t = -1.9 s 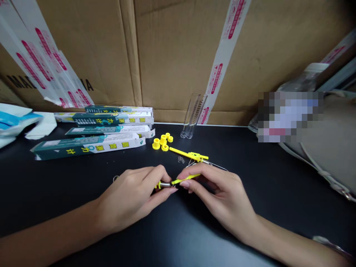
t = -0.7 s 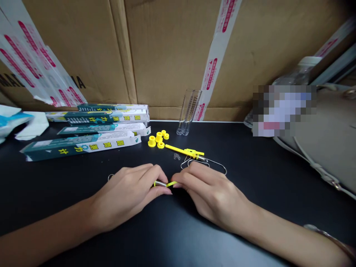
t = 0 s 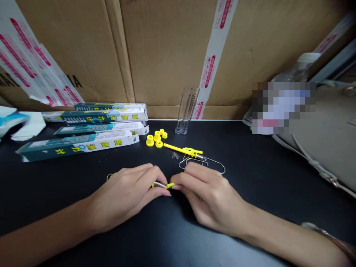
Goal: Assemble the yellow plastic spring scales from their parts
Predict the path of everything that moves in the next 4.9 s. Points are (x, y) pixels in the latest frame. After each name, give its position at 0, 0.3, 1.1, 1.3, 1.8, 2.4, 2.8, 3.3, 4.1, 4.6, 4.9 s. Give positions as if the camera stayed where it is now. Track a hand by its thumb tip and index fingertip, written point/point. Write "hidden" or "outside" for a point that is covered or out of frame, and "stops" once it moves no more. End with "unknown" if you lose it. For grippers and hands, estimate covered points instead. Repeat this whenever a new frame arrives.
yellow rod with metal spring and hook: (153, 184) (153, 184) (155, 190) (152, 191) (152, 191) (151, 188) (152, 190) (152, 194) (151, 191) (152, 195) (151, 191)
flat slotted yellow plastic rod: (175, 185) (180, 187) (182, 188) (182, 187) (179, 186) (176, 184) (176, 188) (179, 189) (178, 190) (181, 190) (176, 194)
left hand: (165, 190)/(161, 188) (166, 189)/(161, 188) (169, 196)/(163, 193) (169, 195)/(159, 193) (166, 194)/(160, 191) (166, 193)/(160, 190) (167, 196)/(161, 192) (168, 197)/(162, 194) stops
right hand: (182, 182)/(172, 188) (181, 187)/(173, 187) (177, 189)/(180, 206) (176, 187)/(179, 205) (175, 182)/(179, 202) (180, 183)/(172, 193) (183, 184)/(175, 193) (178, 188)/(178, 203) (184, 190)/(177, 198) (179, 190)/(178, 205) (186, 190)/(177, 195)

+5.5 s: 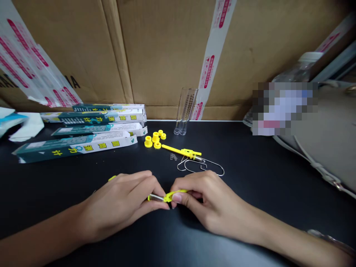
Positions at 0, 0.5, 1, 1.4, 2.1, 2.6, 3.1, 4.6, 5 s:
yellow rod with metal spring and hook: (149, 197) (148, 193) (147, 192) (146, 192) (146, 190) (146, 191) (146, 192) (133, 190) (138, 185)
flat slotted yellow plastic rod: (177, 193) (175, 192) (174, 190) (175, 188) (174, 187) (175, 188) (175, 187) (175, 188) (154, 248)
left hand: (164, 203)/(162, 198) (163, 200)/(158, 196) (162, 199)/(155, 195) (161, 196)/(153, 194) (161, 190)/(152, 192) (160, 191)/(151, 192) (160, 190)/(152, 192) (163, 194)/(150, 204) (164, 191)/(154, 191)
right hand: (177, 196)/(175, 210) (179, 188)/(175, 196) (181, 187)/(174, 195) (177, 187)/(173, 197) (177, 190)/(172, 197) (177, 190)/(173, 199) (174, 189)/(175, 205) (170, 188)/(172, 205) (153, 239)/(161, 256)

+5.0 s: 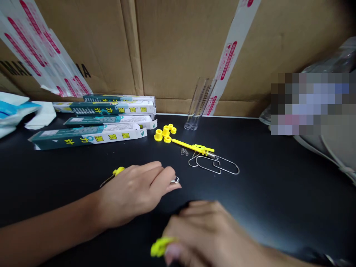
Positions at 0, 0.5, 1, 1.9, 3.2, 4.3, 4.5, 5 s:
yellow rod with metal spring and hook: (149, 178) (151, 175) (152, 171) (157, 160) (158, 172) (158, 173) (160, 167) (159, 164)
flat slotted yellow plastic rod: (167, 243) (189, 172) (183, 171) (184, 159) (187, 166) (185, 169) (190, 163) (192, 167)
left hand: (177, 186)/(165, 186) (178, 184)/(170, 179) (177, 178)/(172, 173) (171, 162)/(173, 159) (172, 174)/(173, 177) (173, 176)/(175, 175) (174, 173)/(177, 168) (172, 164)/(173, 162)
right hand: (167, 235)/(174, 251) (189, 176)/(179, 181) (191, 172)/(180, 173) (188, 158)/(181, 160) (194, 165)/(180, 168) (192, 166)/(181, 173) (192, 165)/(183, 166) (191, 169)/(183, 170)

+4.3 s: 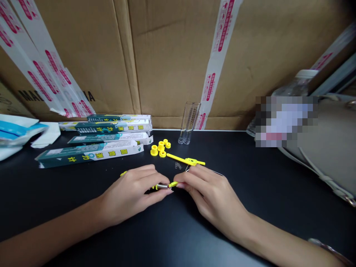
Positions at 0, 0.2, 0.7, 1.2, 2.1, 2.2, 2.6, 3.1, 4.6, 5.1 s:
yellow rod with metal spring and hook: (154, 187) (155, 181) (154, 178) (155, 180) (154, 179) (154, 180) (154, 179) (151, 177) stops
flat slotted yellow plastic rod: (178, 182) (182, 177) (184, 181) (184, 182) (184, 183) (184, 183) (184, 185) (185, 182) (186, 186) (185, 185)
left hand: (168, 190)/(169, 189) (168, 187)/(171, 182) (166, 178)/(167, 176) (167, 180)/(169, 174) (166, 179)/(168, 177) (167, 179)/(168, 177) (168, 178)/(170, 180) (166, 173)/(169, 178) (167, 175)/(169, 180) (169, 174)/(169, 181)

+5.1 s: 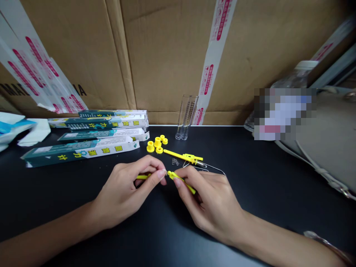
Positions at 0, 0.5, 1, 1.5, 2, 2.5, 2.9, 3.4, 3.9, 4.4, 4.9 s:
yellow rod with metal spring and hook: (145, 177) (146, 174) (151, 176) (152, 178) (152, 179) (151, 179) (150, 180) (149, 181) (150, 182) (150, 184) (151, 177)
flat slotted yellow plastic rod: (182, 182) (182, 176) (181, 172) (177, 173) (177, 175) (177, 174) (177, 174) (177, 174) (178, 177) (178, 178) (182, 170)
left hand: (164, 171)/(165, 177) (166, 174)/(164, 162) (165, 177)/(166, 177) (164, 179)/(167, 179) (164, 180)/(167, 180) (164, 179)/(164, 179) (164, 180)/(163, 180) (165, 180)/(163, 180) (164, 181)/(162, 180) (164, 180)/(162, 183) (165, 179)/(165, 175)
right hand: (178, 181)/(172, 183) (180, 177)/(174, 179) (180, 175)/(172, 175) (181, 173)/(171, 173) (180, 173)/(172, 176) (180, 175)/(171, 176) (179, 174)/(172, 175) (178, 176)/(171, 177) (178, 178)/(171, 180) (177, 179)/(170, 182) (180, 172)/(174, 175)

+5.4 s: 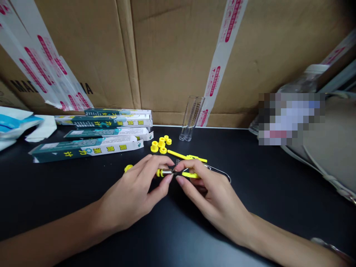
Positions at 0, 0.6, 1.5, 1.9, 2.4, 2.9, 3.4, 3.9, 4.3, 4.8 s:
yellow rod with metal spring and hook: (159, 173) (160, 179) (159, 178) (158, 179) (152, 176) (147, 176) (144, 176) stops
flat slotted yellow plastic rod: (190, 175) (195, 171) (197, 177) (196, 178) (196, 178) (190, 173) (183, 178) (182, 183) (180, 183) (177, 185)
left hand: (168, 174)/(173, 167) (171, 178)/(175, 174) (166, 180)/(168, 182) (167, 180)/(168, 183) (165, 179)/(167, 183) (163, 176)/(166, 181) (161, 176)/(163, 185) (162, 178)/(160, 188) (164, 179)/(159, 190) (163, 180)/(158, 190)
right hand: (181, 179)/(175, 174) (179, 174)/(176, 181) (176, 178)/(170, 182) (174, 180)/(168, 181) (174, 180)/(168, 184) (184, 177)/(174, 173) (182, 184)/(177, 183) (180, 186)/(177, 193) (179, 188)/(174, 191) (179, 192)/(173, 194)

